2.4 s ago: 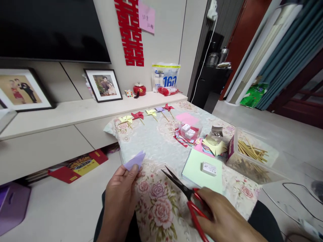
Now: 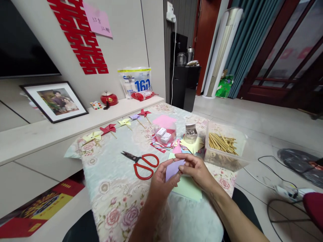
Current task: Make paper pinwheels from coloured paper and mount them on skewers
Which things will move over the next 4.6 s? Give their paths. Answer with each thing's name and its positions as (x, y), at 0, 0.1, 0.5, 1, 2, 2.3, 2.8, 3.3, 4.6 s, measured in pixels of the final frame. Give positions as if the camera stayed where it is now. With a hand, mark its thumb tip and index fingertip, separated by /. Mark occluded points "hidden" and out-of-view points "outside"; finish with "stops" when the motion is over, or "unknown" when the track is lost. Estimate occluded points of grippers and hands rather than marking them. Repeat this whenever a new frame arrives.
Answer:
left hand: (181, 173)/(174, 161) (181, 173)/(174, 160) (175, 171)/(172, 159) (169, 165)/(172, 166) (172, 169)/(175, 166) (174, 171)/(178, 167) (178, 174)/(175, 170) (166, 167)/(165, 160) (174, 170)/(170, 154)
right hand: (179, 168)/(176, 157) (179, 168)/(176, 156) (179, 170)/(176, 155) (178, 171)/(175, 156) (181, 168)/(177, 156) (182, 167)/(178, 156) (184, 165)/(181, 152) (184, 164)/(182, 151) (182, 161)/(183, 150)

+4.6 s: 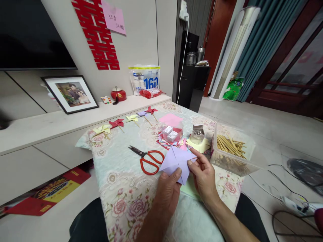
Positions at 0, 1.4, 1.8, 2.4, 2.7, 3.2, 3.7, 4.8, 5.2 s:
purple paper square: (178, 163) (173, 165) (172, 165) (175, 169) (176, 169) (172, 168) (171, 167) (172, 170) (173, 170)
left hand: (182, 167)/(177, 152) (177, 166)/(172, 160) (175, 165)/(173, 159) (177, 169)/(177, 163) (179, 170)/(177, 164) (175, 166)/(173, 161) (178, 168)/(175, 168) (181, 172)/(179, 167) (182, 173)/(179, 168)

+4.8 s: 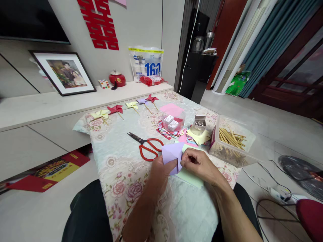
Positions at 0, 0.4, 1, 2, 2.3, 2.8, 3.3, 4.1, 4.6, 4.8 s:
purple paper square: (172, 157) (173, 157) (174, 157) (183, 169) (181, 168) (181, 169) (181, 154) (168, 155) stops
left hand: (181, 160)/(179, 155) (182, 161)/(179, 156) (182, 161)/(178, 158) (184, 177)/(187, 175) (178, 176)/(178, 174) (176, 176)/(178, 169) (188, 164)/(180, 153) (170, 155)/(166, 149) (172, 157)/(169, 151) (174, 159)/(171, 153)
right hand: (184, 163)/(185, 167) (184, 162)/(186, 165) (185, 163)/(186, 166) (190, 172)/(189, 137) (184, 177)/(179, 141) (183, 175)/(177, 141) (182, 158)/(187, 132) (184, 160)/(180, 158) (178, 167)/(173, 169) (177, 167)/(176, 172)

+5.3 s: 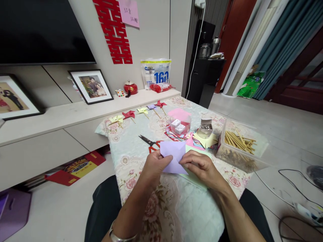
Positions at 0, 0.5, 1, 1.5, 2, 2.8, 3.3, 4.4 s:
purple paper square: (173, 157) (176, 158) (177, 159) (175, 157) (174, 158) (174, 158) (174, 158) (178, 169)
left hand: (176, 157)/(174, 152) (180, 161)/(179, 157) (181, 161)/(179, 158) (179, 159)/(178, 156) (179, 160)/(178, 155) (178, 161)/(177, 157) (178, 161)/(177, 157) (177, 177)/(180, 175)
right hand: (184, 164)/(179, 166) (181, 168)/(180, 171) (183, 166)/(185, 171) (183, 163)/(184, 167) (182, 163)/(184, 167) (182, 163)/(183, 166) (181, 162)/(183, 166) (185, 166)/(185, 140)

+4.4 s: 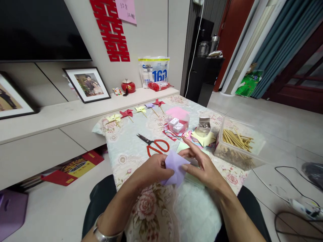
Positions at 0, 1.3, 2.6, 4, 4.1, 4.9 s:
purple paper square: (175, 167) (179, 171) (177, 161) (171, 159) (171, 159) (173, 160)
left hand: (175, 176)/(178, 173) (172, 174)/(174, 171) (181, 161)/(179, 159) (173, 158)/(172, 159) (174, 159)/(173, 159) (176, 161)/(174, 161)
right hand: (183, 165)/(183, 138) (181, 175)/(176, 142) (178, 161)/(183, 139) (175, 166)/(176, 170) (175, 166)/(178, 170) (178, 165)/(181, 168)

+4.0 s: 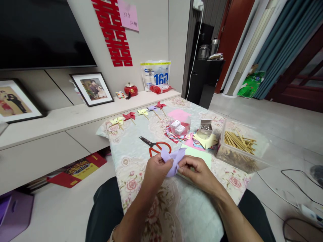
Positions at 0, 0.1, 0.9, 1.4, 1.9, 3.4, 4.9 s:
purple paper square: (173, 161) (174, 161) (175, 163) (175, 163) (174, 162) (181, 163) (176, 164)
right hand: (177, 168)/(178, 173) (177, 168)/(180, 172) (180, 167)/(183, 170) (180, 167)/(182, 171) (178, 165)/(184, 170) (182, 167)/(184, 142) (180, 162)/(179, 148)

